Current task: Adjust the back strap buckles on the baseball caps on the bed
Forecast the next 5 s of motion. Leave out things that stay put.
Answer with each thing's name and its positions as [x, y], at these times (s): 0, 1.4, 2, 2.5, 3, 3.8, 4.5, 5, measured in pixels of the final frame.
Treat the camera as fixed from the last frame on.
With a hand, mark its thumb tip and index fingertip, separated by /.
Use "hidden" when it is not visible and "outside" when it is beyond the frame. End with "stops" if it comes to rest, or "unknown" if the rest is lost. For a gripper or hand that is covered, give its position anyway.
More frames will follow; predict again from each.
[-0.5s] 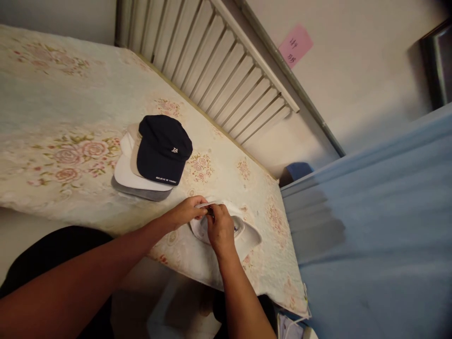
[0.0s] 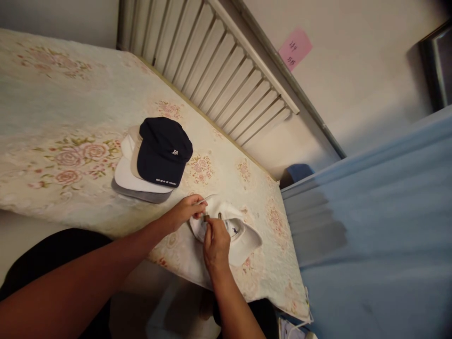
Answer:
white baseball cap with brass buckle: [232, 229] [231, 230] [231, 228] [225, 229] [224, 225] [221, 226] [226, 227] [225, 226]
left hand: [208, 206]/[206, 208] [202, 220]/[205, 213] [204, 214]/[204, 208] [209, 221]/[205, 210] [199, 218]/[201, 207] [200, 215]/[200, 208] [200, 208]/[202, 210] [205, 222]/[203, 222]
right hand: [211, 225]/[204, 217] [204, 222]/[203, 216] [202, 242]/[206, 223] [203, 232]/[198, 228] [204, 226]/[206, 212] [198, 219]/[199, 214] [210, 206]/[214, 193] [204, 211]/[201, 208]

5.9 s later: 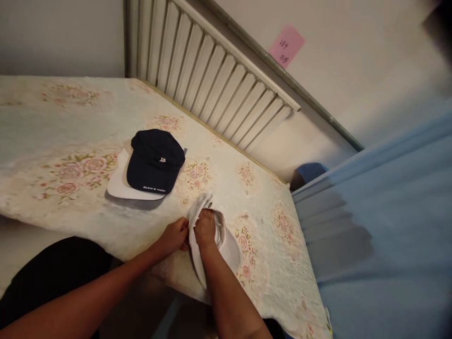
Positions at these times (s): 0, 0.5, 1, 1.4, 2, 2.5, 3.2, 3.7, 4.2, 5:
white baseball cap with brass buckle: [218, 234] [216, 231] [218, 239] [216, 241] [214, 244] [211, 245] [214, 265] [213, 264] [215, 264] [210, 265]
right hand: [199, 219]/[195, 215] [200, 239]/[199, 225] [247, 263]/[248, 253] [238, 264]/[236, 258] [238, 267]/[235, 268] [235, 258]/[232, 256] [238, 278]/[234, 282] [238, 246]/[240, 230] [247, 245]/[240, 239] [226, 236]/[221, 237]

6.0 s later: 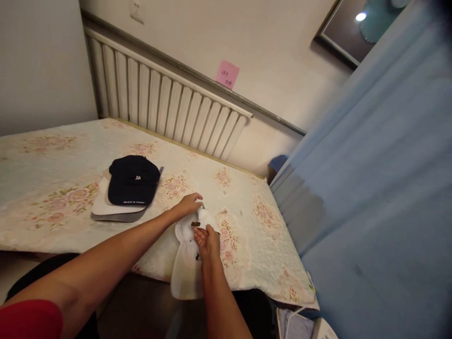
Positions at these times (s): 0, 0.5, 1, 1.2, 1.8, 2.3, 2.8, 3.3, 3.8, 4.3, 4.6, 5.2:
white baseball cap with brass buckle: [191, 247] [193, 248] [191, 249] [191, 250] [189, 256] [188, 258] stops
left hand: [201, 203]/[203, 199] [209, 198]/[213, 192] [211, 199]/[210, 199] [208, 216]/[205, 214] [206, 223]/[206, 220] [203, 229]/[203, 223] [200, 228]/[200, 223] [202, 231]/[201, 226] [202, 233]/[204, 225] [198, 221]/[197, 226] [199, 228]/[196, 231] [199, 222]/[196, 225]
right hand: [207, 225]/[206, 226] [211, 225]/[210, 225] [214, 225]/[212, 226] [214, 224]/[212, 225] [209, 225]/[210, 225] [209, 225]/[209, 225] [210, 235]/[210, 238] [206, 232]/[202, 229] [204, 230]/[202, 225] [208, 231]/[205, 226] stops

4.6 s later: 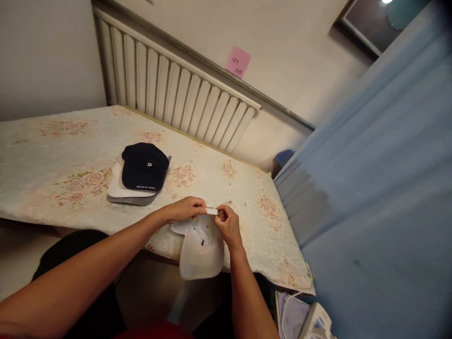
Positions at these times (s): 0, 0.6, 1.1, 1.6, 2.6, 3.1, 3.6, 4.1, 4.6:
right hand: [218, 217]/[216, 211] [216, 216]/[215, 211] [215, 216]/[215, 211] [214, 218]/[213, 212] [211, 219]/[210, 212] [211, 219]/[209, 213] [212, 219]/[211, 213] [209, 222]/[208, 216] [209, 223]/[207, 217]

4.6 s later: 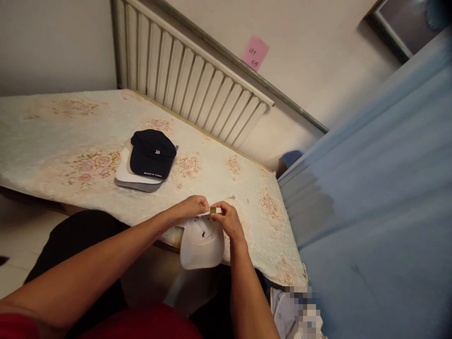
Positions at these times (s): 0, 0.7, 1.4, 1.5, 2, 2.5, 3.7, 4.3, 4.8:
white baseball cap with brass buckle: [202, 235] [202, 235] [203, 237] [203, 237] [203, 237] [203, 236] [199, 232] [213, 203] [217, 190]
left hand: [208, 211]/[208, 211] [209, 218]/[211, 211] [219, 212]/[214, 213] [219, 213]/[214, 210] [222, 218]/[218, 212] [220, 214]/[217, 210] [195, 191]/[203, 195] [200, 179]/[210, 173] [197, 187]/[205, 182]
right hand: [213, 215]/[211, 209] [216, 211]/[216, 205] [217, 212]/[216, 211] [219, 212]/[216, 211] [222, 213]/[221, 212] [224, 209]/[224, 210] [225, 204]/[214, 205] [236, 192]/[238, 187] [231, 200]/[230, 195]

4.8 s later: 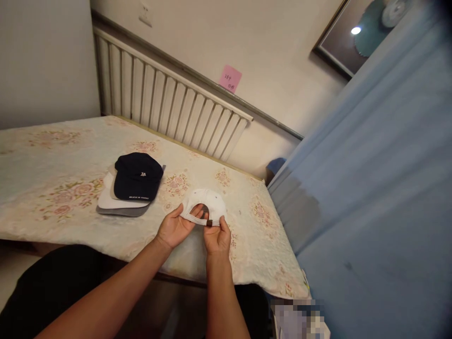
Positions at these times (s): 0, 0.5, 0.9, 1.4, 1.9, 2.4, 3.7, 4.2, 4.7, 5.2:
white baseball cap with brass buckle: [206, 206] [201, 207] [200, 208] [199, 208] [196, 207] [195, 206] [192, 206] [190, 210] [180, 215] [175, 218]
left hand: [185, 206]/[194, 200] [201, 221]/[202, 220] [204, 223]/[205, 223] [202, 224]/[201, 222] [201, 223]/[199, 223] [199, 222]/[197, 225] [195, 219]/[193, 223] [191, 236]/[186, 248] [187, 235]/[188, 233] [178, 231]/[174, 236]
right hand: [221, 215]/[219, 210] [216, 215]/[209, 209] [221, 216]/[210, 210] [218, 218]/[210, 211] [214, 218]/[206, 210] [217, 217]/[205, 207] [214, 218]/[202, 211] [210, 219]/[202, 214] [196, 221]/[193, 225] [186, 224]/[183, 221]

